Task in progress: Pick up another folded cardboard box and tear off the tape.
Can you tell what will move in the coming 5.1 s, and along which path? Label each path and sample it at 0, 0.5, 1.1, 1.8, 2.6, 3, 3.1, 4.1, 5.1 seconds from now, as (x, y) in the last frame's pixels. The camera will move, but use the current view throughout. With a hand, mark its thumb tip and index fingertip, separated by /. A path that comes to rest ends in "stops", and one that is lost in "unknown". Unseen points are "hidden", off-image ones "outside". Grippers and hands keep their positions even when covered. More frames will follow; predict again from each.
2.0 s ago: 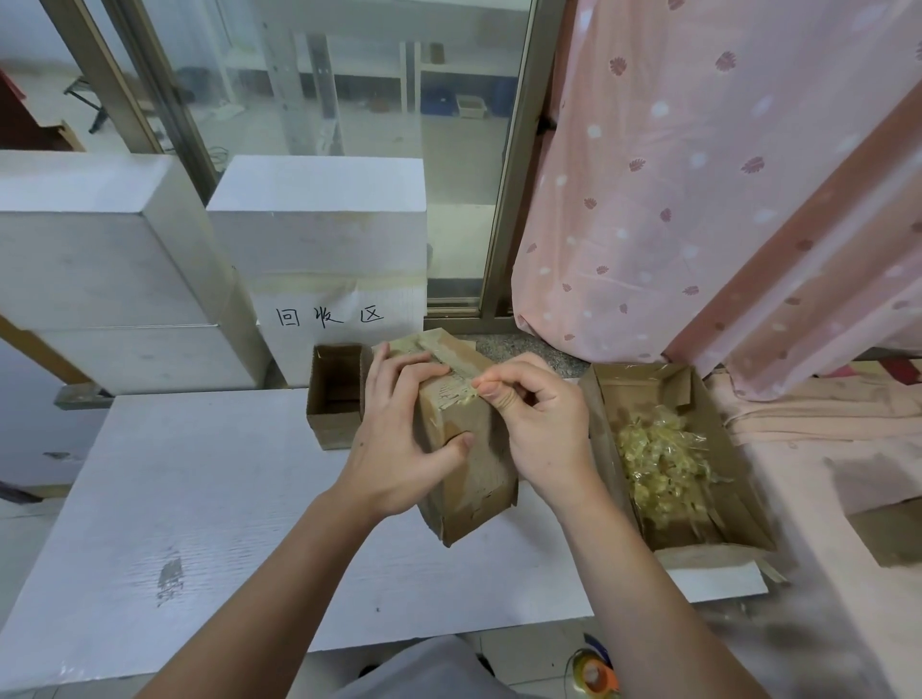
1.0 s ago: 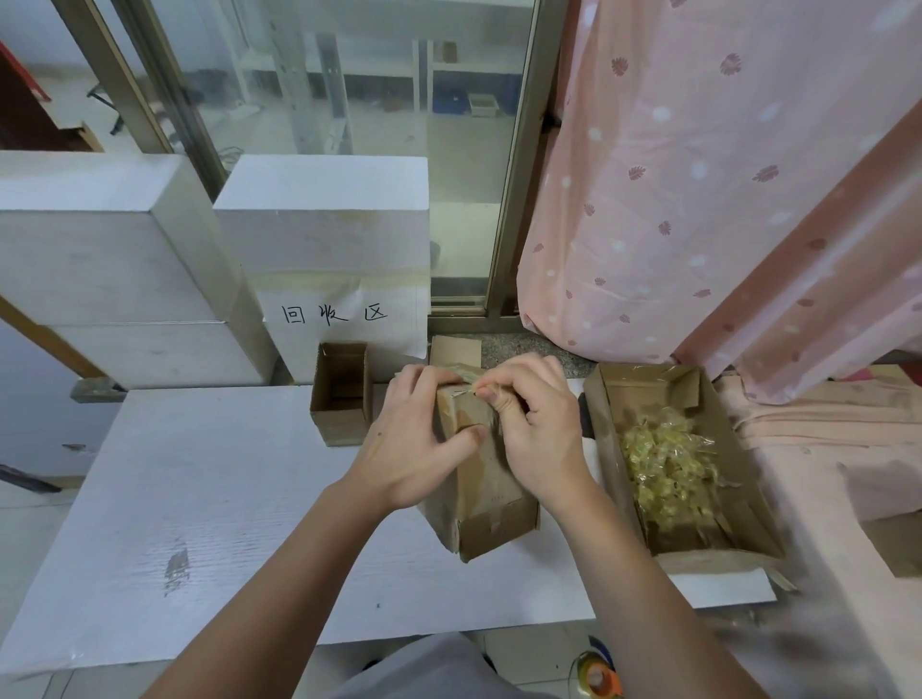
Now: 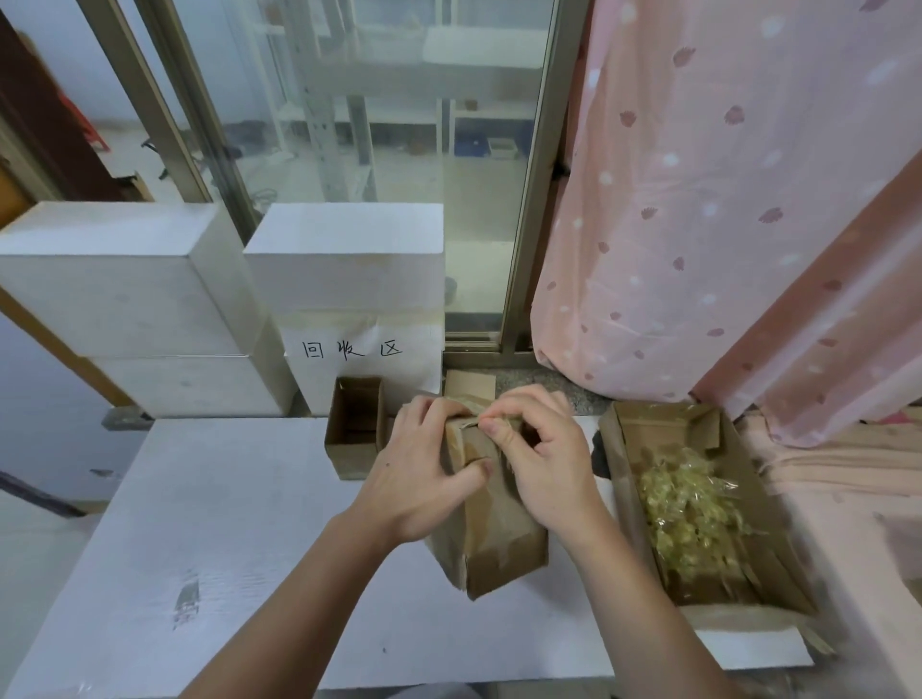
small brown cardboard box: (484, 502) (484, 497) (449, 469) (455, 461) (425, 439) (426, 434) (429, 438) (493, 486) (442, 432)
strip of yellowish clear tape: (475, 422) (491, 426) (487, 422) (494, 424) (477, 424) (487, 425) (490, 429) (526, 412) (502, 427)
left hand: (489, 461)/(471, 412) (495, 460)/(478, 411) (487, 456)/(455, 400) (496, 457)/(465, 395) (484, 446)/(445, 404) (494, 443)/(454, 407) (496, 450)/(458, 414) (542, 453)/(508, 405) (510, 450)/(471, 414)
right hand: (486, 417)/(479, 421) (495, 422)/(489, 425) (483, 422)/(481, 422) (497, 412)/(497, 417) (486, 426)/(475, 426) (497, 418)/(489, 425) (496, 422)/(493, 431) (536, 389)/(529, 398) (511, 437)/(508, 436)

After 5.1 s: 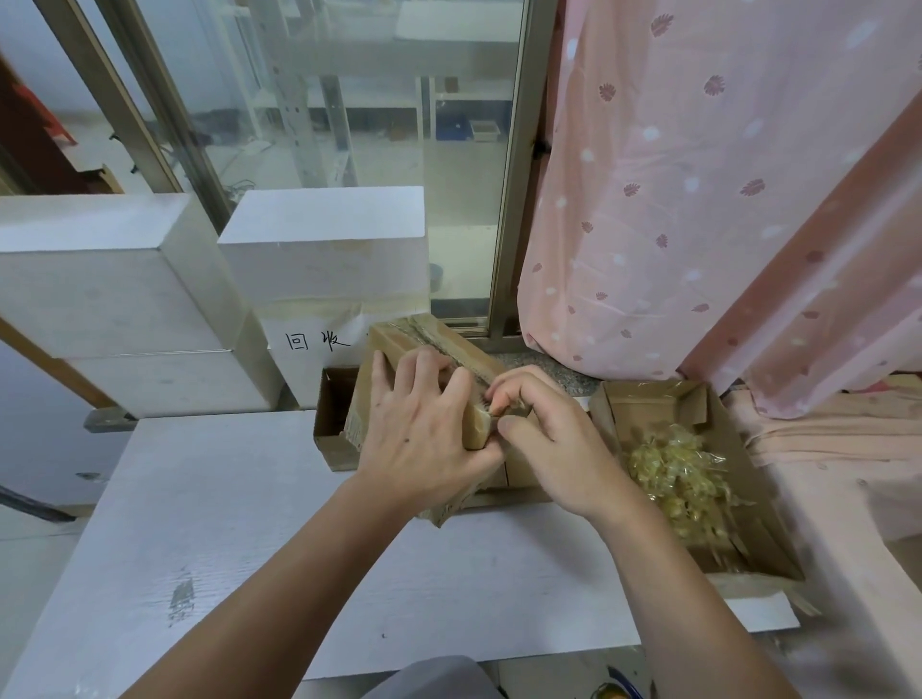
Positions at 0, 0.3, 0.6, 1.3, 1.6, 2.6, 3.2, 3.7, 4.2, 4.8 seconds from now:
small brown cardboard box: (429, 418) (426, 419) (429, 420) (431, 442) (442, 471) (431, 459) (450, 436) (440, 444) (423, 444) (425, 457)
strip of yellowish clear tape: (488, 409) (482, 409) (482, 408) (481, 410) (507, 410) (520, 403) (540, 376) (528, 389) (529, 386) (515, 377)
left hand: (498, 433)/(458, 398) (494, 432)/(460, 399) (495, 421)/(459, 391) (494, 418)/(453, 389) (480, 445)/(443, 375) (403, 399)/(397, 394) (408, 385)/(387, 343) (410, 363)/(391, 344) (387, 357)/(385, 350) (368, 378)/(370, 346)
right hand: (498, 419)/(495, 418) (482, 418)/(496, 413) (490, 409)/(500, 412) (503, 410)/(490, 416) (521, 411)/(521, 415) (529, 410)/(529, 412) (532, 387)/(547, 392) (524, 393)/(546, 406) (529, 399)/(551, 407) (531, 378)/(521, 362)

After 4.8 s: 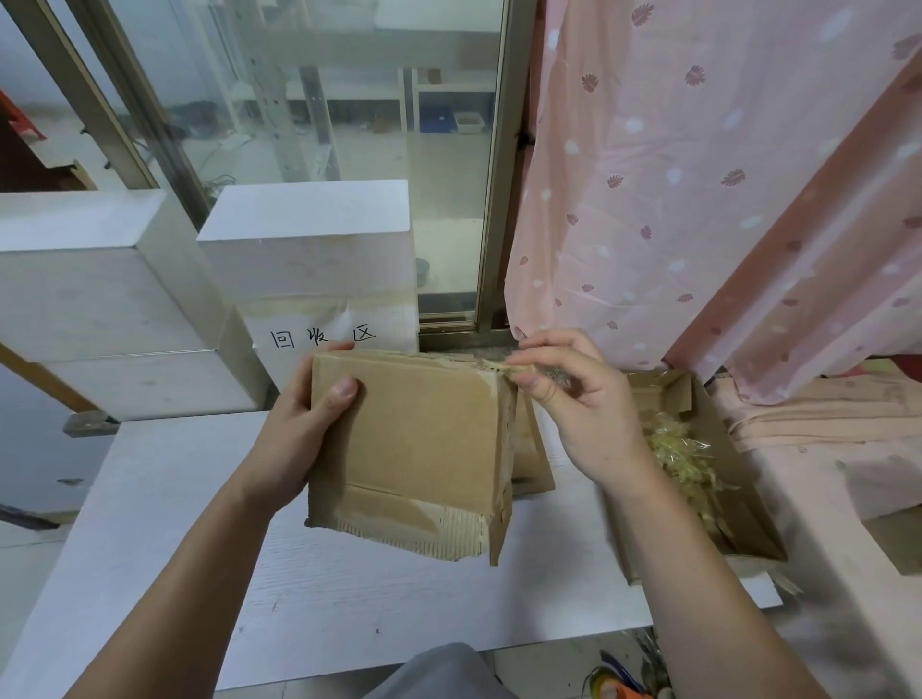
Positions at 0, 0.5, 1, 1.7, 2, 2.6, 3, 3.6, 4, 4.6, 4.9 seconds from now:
small brown cardboard box: (415, 453) (431, 430) (425, 422) (424, 446) (418, 422) (406, 439) (420, 454) (422, 454) (416, 455) (420, 469) (414, 484)
strip of yellowish clear tape: (503, 370) (493, 380) (476, 383) (447, 378) (445, 372) (438, 374) (460, 358) (506, 360) (476, 371) (482, 384) (482, 401)
left hand: (355, 375)/(357, 343) (424, 405)/(409, 367) (472, 434)/(426, 344) (434, 421)/(425, 389) (408, 415)/(415, 385) (442, 438)/(413, 403) (428, 458)/(402, 417) (426, 488)/(401, 446) (415, 470)/(392, 425) (392, 475)/(357, 439) (387, 478)/(351, 448)
right hand: (519, 371)/(508, 355) (512, 374)/(511, 379) (511, 364)/(506, 366) (449, 398)/(459, 399) (466, 379)/(456, 360) (435, 412)/(425, 415) (460, 366)/(462, 361) (493, 373)/(496, 354) (448, 383)/(466, 385) (478, 387)/(468, 388) (469, 396)/(475, 404)

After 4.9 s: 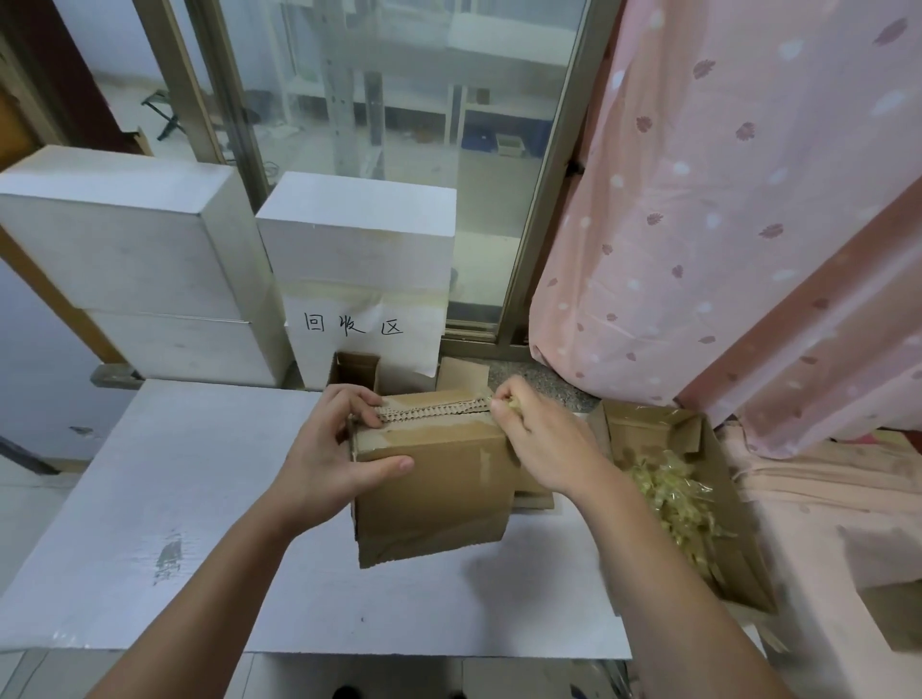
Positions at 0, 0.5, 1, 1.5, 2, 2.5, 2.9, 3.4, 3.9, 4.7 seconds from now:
small brown cardboard box: (432, 473) (444, 469) (449, 463) (431, 486) (441, 444) (442, 444) (451, 458) (442, 467) (422, 484) (394, 428)
strip of yellowish clear tape: (506, 405) (524, 412) (538, 404) (508, 410) (512, 393) (511, 391) (513, 355) (496, 353) (484, 377) (456, 385)
left hand: (410, 462)/(379, 429) (432, 475)/(398, 435) (433, 491)/(396, 447) (403, 482)/(365, 446) (434, 487)/(387, 447) (425, 482)/(387, 442) (419, 458)/(376, 431) (400, 456)/(360, 433) (374, 471)/(339, 435) (424, 455)/(383, 386)
right hand: (495, 398)/(498, 407) (503, 412)/(511, 411) (539, 419)/(543, 402) (515, 411)/(498, 414) (507, 414)/(508, 381) (528, 412)/(510, 376) (514, 406)/(545, 367) (519, 392)/(506, 389) (521, 411)/(511, 423) (475, 435)/(476, 431)

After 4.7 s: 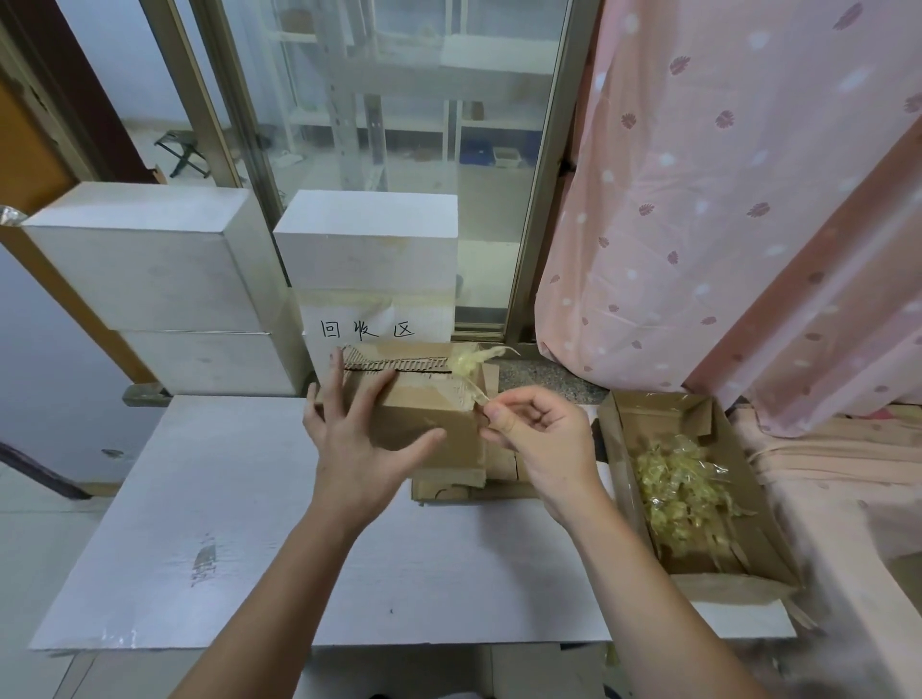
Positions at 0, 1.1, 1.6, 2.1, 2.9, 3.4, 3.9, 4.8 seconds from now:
small brown cardboard box: (413, 411) (472, 462) (474, 475) (481, 467) (478, 450) (460, 431) (441, 420) (418, 401)
strip of yellowish clear tape: (468, 365) (442, 401) (461, 414) (473, 412) (534, 391) (522, 380) (472, 397) (464, 392)
left hand: (442, 433)/(401, 372) (457, 441)/(452, 415) (456, 463)/(457, 439) (465, 462)/(469, 440) (453, 422)/(456, 391) (512, 455)/(448, 367) (479, 437)/(434, 357) (451, 433)/(418, 376)
right hand: (488, 410)/(489, 405) (463, 443)/(470, 436) (462, 456)/(467, 430) (475, 439)/(472, 392) (515, 396)/(515, 390) (513, 385)/(521, 359) (492, 400)/(465, 377) (461, 400)/(462, 395)

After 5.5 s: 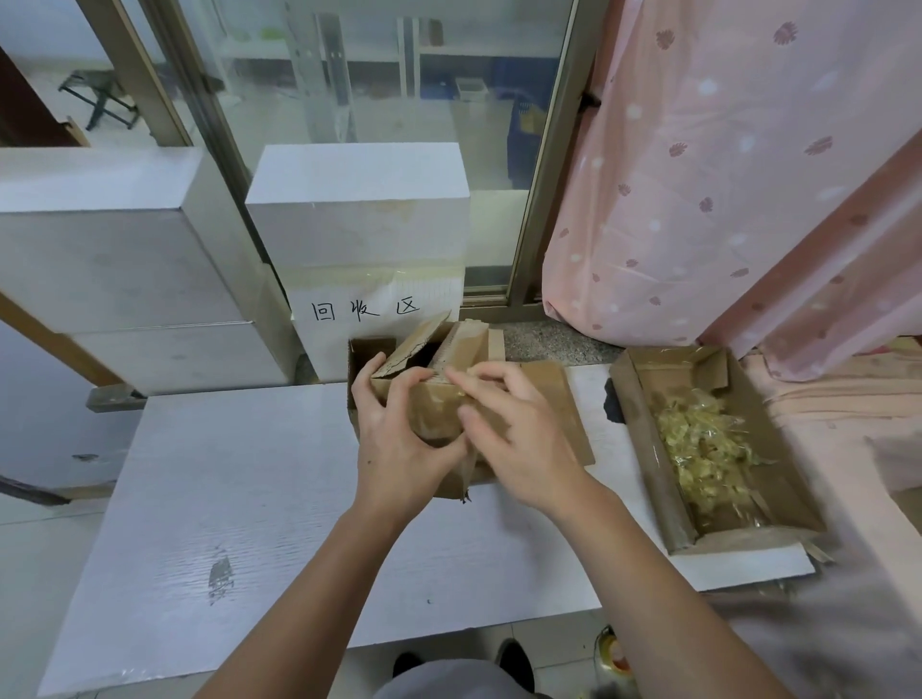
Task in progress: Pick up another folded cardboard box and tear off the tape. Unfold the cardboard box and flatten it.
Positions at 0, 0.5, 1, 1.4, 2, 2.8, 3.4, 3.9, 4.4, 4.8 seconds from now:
small brown cardboard box: (432, 408) (497, 380) (581, 387) (629, 413) (653, 434) (658, 453) (668, 461) (631, 425) (558, 428) (544, 415)
strip of yellowish clear tape: (468, 389) (539, 370) (663, 374) (701, 425) (704, 470) hidden hidden hidden hidden hidden
left hand: (474, 431)/(437, 373) (535, 406)/(489, 355) (608, 420)/(575, 361) (655, 447)/(629, 385) (673, 470)/(649, 405) (678, 488)/(657, 419) (691, 497)/(668, 425) (624, 429)/(592, 397) (507, 426)/(503, 400) (486, 400)/(487, 372)
right hand: (466, 408)/(449, 367) (523, 384)/(548, 365) (653, 381)/(670, 372) (689, 422)/(705, 424) (668, 469)/(679, 463) (714, 481)/(701, 465) (707, 443)/(708, 410) (634, 451)/(637, 368) (595, 422)/(588, 375) (575, 398)/(588, 372)

